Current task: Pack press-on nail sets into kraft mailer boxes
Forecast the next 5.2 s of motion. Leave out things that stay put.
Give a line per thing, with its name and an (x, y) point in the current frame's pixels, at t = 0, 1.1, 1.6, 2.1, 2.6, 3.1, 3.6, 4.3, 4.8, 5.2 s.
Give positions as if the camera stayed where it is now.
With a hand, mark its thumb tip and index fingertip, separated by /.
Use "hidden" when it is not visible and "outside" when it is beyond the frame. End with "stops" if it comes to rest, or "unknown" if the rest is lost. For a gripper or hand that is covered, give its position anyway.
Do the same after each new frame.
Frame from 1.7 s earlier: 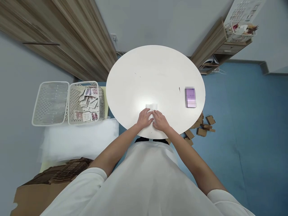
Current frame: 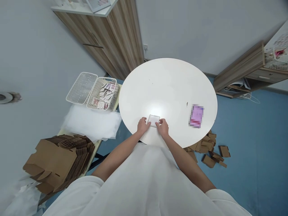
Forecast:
white foam-wrapped nail set: (154, 121) (126, 99) stops
kraft mailer box: (50, 163) (50, 163) (50, 163) (50, 163) (50, 163) (50, 163) (54, 162) (43, 163) (41, 165) (38, 162)
left hand: (150, 123)/(147, 120) (123, 103)/(123, 101) (122, 102)/(122, 100) (121, 110)/(118, 105) (114, 122)/(112, 117) (73, 151)/(67, 149) (70, 170)/(67, 167) (49, 179)/(57, 175) (51, 177)/(58, 174) (41, 175)/(28, 174)
right hand: (157, 123)/(159, 121) (129, 104)/(132, 101) (128, 102)/(131, 99) (130, 107)/(136, 101) (123, 114)/(124, 109) (81, 142)/(80, 136) (66, 150)/(64, 150) (64, 170)/(68, 161) (50, 154)/(53, 147) (44, 148)/(45, 140)

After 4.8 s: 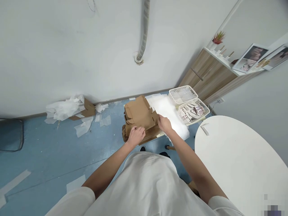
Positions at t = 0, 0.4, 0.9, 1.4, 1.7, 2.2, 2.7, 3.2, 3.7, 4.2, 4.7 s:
kraft mailer box: (140, 116) (146, 115) (178, 125) (220, 148) (229, 166) (227, 166) (227, 164) (229, 166) (230, 165) (225, 162) (221, 161)
left hand: (144, 132)/(145, 132) (144, 124)/(139, 116) (163, 129)/(160, 122) (202, 143)/(201, 131) (212, 155)/(213, 144) (215, 157)/(213, 145) (210, 165)/(211, 167) (214, 164)/(221, 163) (211, 164)/(226, 162) (205, 160)/(218, 151) (203, 151)/(203, 146)
right hand: (158, 119)/(157, 115) (170, 117)/(168, 111) (200, 135)/(195, 133) (242, 175)/(235, 168) (247, 195)/(239, 192) (238, 194)/(238, 190) (246, 171)/(243, 171) (245, 176)/(240, 174) (245, 177)/(248, 175) (214, 177)/(227, 167) (213, 176)/(226, 166)

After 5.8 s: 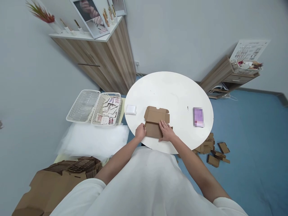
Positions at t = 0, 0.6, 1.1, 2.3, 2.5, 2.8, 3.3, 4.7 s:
white foam-wrapped nail set: (131, 110) (131, 110) (131, 110) (131, 110) (131, 110) (131, 110) (132, 110) (164, 127)
kraft mailer box: (156, 122) (159, 122) (161, 123) (166, 120) stops
left hand: (145, 130)/(145, 127) (153, 139)/(151, 120) (158, 139)/(154, 120) (157, 132)/(154, 124) (153, 131)/(150, 123) (131, 119)/(127, 115) (128, 112)/(127, 109) (160, 132)/(161, 128)
right hand: (160, 142)/(159, 123) (166, 136)/(170, 122) (172, 130)/(171, 128) (173, 128)/(176, 127) (173, 126)/(176, 125) (144, 119)/(145, 118) (134, 111)/(138, 110) (168, 133)/(166, 130)

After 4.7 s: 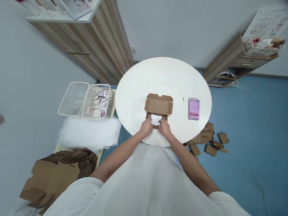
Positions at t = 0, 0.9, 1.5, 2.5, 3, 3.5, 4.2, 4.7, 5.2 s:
kraft mailer box: (158, 110) (157, 112) (153, 119) (152, 122) (153, 123) (152, 123) (152, 125) (151, 124) (153, 126)
left hand: (151, 125)/(152, 121) (142, 101)/(148, 106) (136, 108)/(146, 111) (143, 125)/(143, 118) (143, 123)/(143, 117) (143, 121)/(144, 115) (141, 119)/(144, 115) (141, 122)/(142, 117) (143, 129)/(143, 124)
right hand: (160, 126)/(158, 123) (176, 102)/(167, 105) (174, 113)/(165, 113) (160, 131)/(163, 123) (162, 127)/(163, 119) (164, 121)/(164, 127) (164, 124)/(162, 123) (161, 129)/(164, 123) (161, 135)/(164, 131)

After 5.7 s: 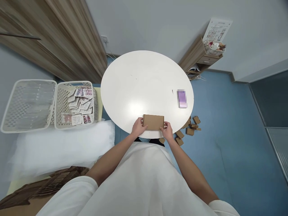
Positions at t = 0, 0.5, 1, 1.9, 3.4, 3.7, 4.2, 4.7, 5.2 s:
kraft mailer box: (153, 122) (171, 124) (204, 127) hidden hidden hidden hidden hidden hidden
card of reddish press-on nails: hidden hidden hidden hidden (77, 106) (79, 105) (80, 108) (76, 111) (84, 136)
left hand: (147, 126)/(143, 120) (165, 127)/(161, 118) (200, 130)/(196, 120) (158, 132)/(155, 127) (78, 110)/(74, 106) (83, 110)/(77, 105) (86, 115)/(84, 111) (75, 119)/(66, 113) (76, 140)/(83, 137)
right hand: (161, 128)/(164, 123) (177, 128)/(180, 123) (208, 135)/(209, 133) (175, 129)/(172, 127) (81, 107)/(79, 102) (81, 107)/(79, 101) (84, 109)/(85, 101) (80, 112)/(79, 107) (90, 130)/(90, 129)

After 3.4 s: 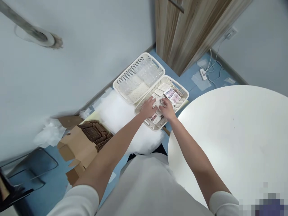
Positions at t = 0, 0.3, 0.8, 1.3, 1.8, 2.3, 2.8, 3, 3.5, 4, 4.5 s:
card of reddish press-on nails: (158, 101) (158, 101) (157, 104) (156, 113) (153, 163) (171, 200) outside outside (220, 204) (192, 163) (181, 145)
left hand: (156, 107)/(156, 100) (157, 108)/(158, 99) (156, 114)/(157, 108) (151, 119)/(150, 108) (146, 159)/(149, 156) (171, 191)/(172, 182) outside/(216, 212) outside/(222, 215) (212, 204)/(214, 186) (184, 161)/(190, 153) (173, 148)/(178, 139)
right hand: (159, 106)/(161, 99) (158, 103)/(160, 96) (159, 107)/(164, 100) (157, 115)/(160, 108) (164, 172)/(159, 158) (180, 212)/(185, 193) outside outside outside/(230, 203) (191, 172)/(199, 162) (180, 154)/(187, 144)

